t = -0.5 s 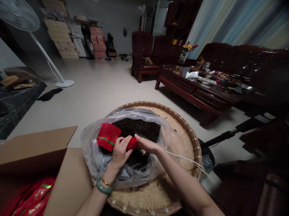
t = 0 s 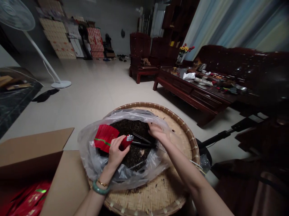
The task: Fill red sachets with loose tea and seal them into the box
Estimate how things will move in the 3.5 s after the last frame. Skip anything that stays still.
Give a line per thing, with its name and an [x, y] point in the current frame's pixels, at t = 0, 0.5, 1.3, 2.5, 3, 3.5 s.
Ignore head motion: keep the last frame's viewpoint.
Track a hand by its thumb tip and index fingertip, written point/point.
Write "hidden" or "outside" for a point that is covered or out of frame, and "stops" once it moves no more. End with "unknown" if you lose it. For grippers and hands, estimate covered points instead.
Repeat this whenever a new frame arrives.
handful of loose tea leaves: hidden hidden [143, 132] hidden [135, 149] [139, 148]
left hand: [128, 144]/[127, 136] [127, 144]/[126, 136] [127, 143]/[125, 136] [123, 142]/[120, 135] stops

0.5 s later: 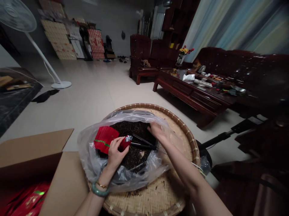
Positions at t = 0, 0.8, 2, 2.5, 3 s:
handful of loose tea leaves: hidden [143, 133] hidden [135, 151] [139, 149]

